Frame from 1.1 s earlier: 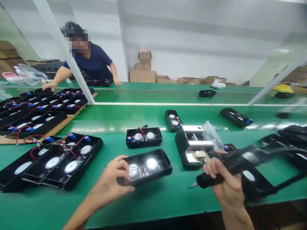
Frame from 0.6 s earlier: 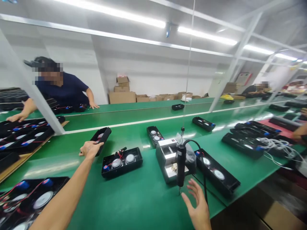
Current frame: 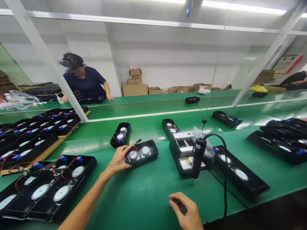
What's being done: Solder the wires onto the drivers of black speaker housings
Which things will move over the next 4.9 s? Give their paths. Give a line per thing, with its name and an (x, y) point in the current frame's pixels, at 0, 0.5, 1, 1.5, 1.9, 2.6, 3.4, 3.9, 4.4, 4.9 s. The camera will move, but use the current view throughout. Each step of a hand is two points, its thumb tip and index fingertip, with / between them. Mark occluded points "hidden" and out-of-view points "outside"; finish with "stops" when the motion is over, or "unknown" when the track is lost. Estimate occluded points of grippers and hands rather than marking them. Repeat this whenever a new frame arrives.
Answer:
black speaker housing: (141, 154) (150, 181) (147, 180) (150, 181) (149, 177) (148, 179) (153, 188) (154, 189) (157, 184) (155, 186)
black corded electric screwdriver: (198, 157) (198, 157) (198, 157) (198, 157) (198, 157) (198, 157) (200, 153) (226, 158) (207, 159) (167, 173)
left hand: (130, 166)/(134, 147) (140, 197)/(139, 186) (138, 183)/(139, 178) (141, 198)/(145, 193) (144, 194)/(144, 191) (143, 191)/(140, 181) (142, 204)/(144, 202) (142, 203)/(145, 202) (148, 201)/(148, 201) (150, 201)/(152, 199)
right hand: (171, 200)/(169, 199) (141, 167)/(145, 170) (154, 181)/(146, 185) (155, 192)/(150, 197) (151, 190)/(146, 189) (146, 189)/(145, 184) (197, 158)/(204, 155) (204, 153)/(210, 151) (186, 159)/(191, 153) (146, 180)/(152, 171)

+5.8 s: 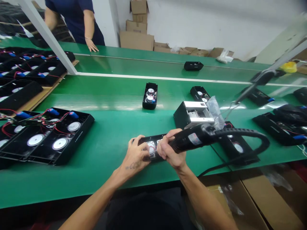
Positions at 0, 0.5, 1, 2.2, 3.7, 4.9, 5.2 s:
black corded electric screwdriver: (188, 139) (193, 143) (185, 142) (245, 132) hidden (178, 147) (220, 141)
right hand: (162, 143)/(169, 137) (165, 146)/(172, 140) (157, 146)/(165, 140) (209, 130)/(219, 125) unknown

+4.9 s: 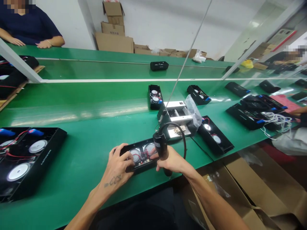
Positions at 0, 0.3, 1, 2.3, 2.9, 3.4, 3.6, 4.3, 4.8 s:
black corded electric screwdriver: (162, 149) (194, 139) (215, 117) (174, 126) (208, 131) (249, 130) (217, 148) (175, 150) (250, 136)
right hand: (159, 166)/(151, 156) (175, 147)/(177, 133) (192, 115)/(199, 115) (151, 138)/(157, 130) (180, 136)/(183, 130) (212, 113)/(222, 111) (188, 144)/(195, 137) (148, 156)/(154, 149) (237, 123)/(239, 120)

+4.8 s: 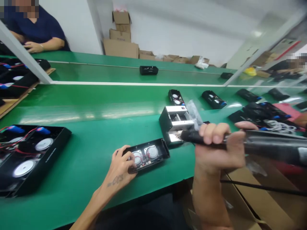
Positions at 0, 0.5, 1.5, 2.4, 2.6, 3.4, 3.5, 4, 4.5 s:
black speaker housing: (145, 156) (145, 156) (144, 157) (141, 154) (138, 154) (141, 158) stops
black corded electric screwdriver: (249, 143) (268, 124) (186, 150) (155, 159) (148, 160) (201, 144) (199, 141) (223, 125) (243, 126)
left hand: (134, 168)/(136, 169) (133, 167)/(135, 168) (136, 169)/(137, 169) (138, 166)/(138, 166) (137, 164)/(140, 162) (152, 168)/(148, 165) (151, 165)/(148, 166) (154, 166)/(147, 168) (153, 164)/(151, 160)
right hand: (236, 130)/(239, 128) (239, 115)/(248, 114) (155, 155)/(163, 147) (125, 168)/(133, 165) (122, 174)/(132, 167) (184, 143)/(188, 137) (181, 142)/(187, 137) (201, 120)/(208, 118) (211, 123)/(222, 119)

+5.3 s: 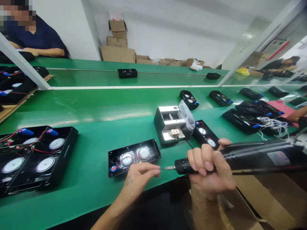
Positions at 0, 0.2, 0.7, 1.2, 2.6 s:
black corded electric screwdriver: (245, 158) (249, 161) (197, 146) (175, 142) (188, 149)
left hand: (160, 169)/(160, 169) (162, 173)/(163, 173) (143, 165)/(144, 155) (142, 164)/(143, 158) (144, 164)/(145, 161)
right hand: (215, 151)/(222, 142) (218, 155)/(226, 144) (170, 143)/(177, 136) (152, 145)/(158, 137) (161, 149)/(167, 141)

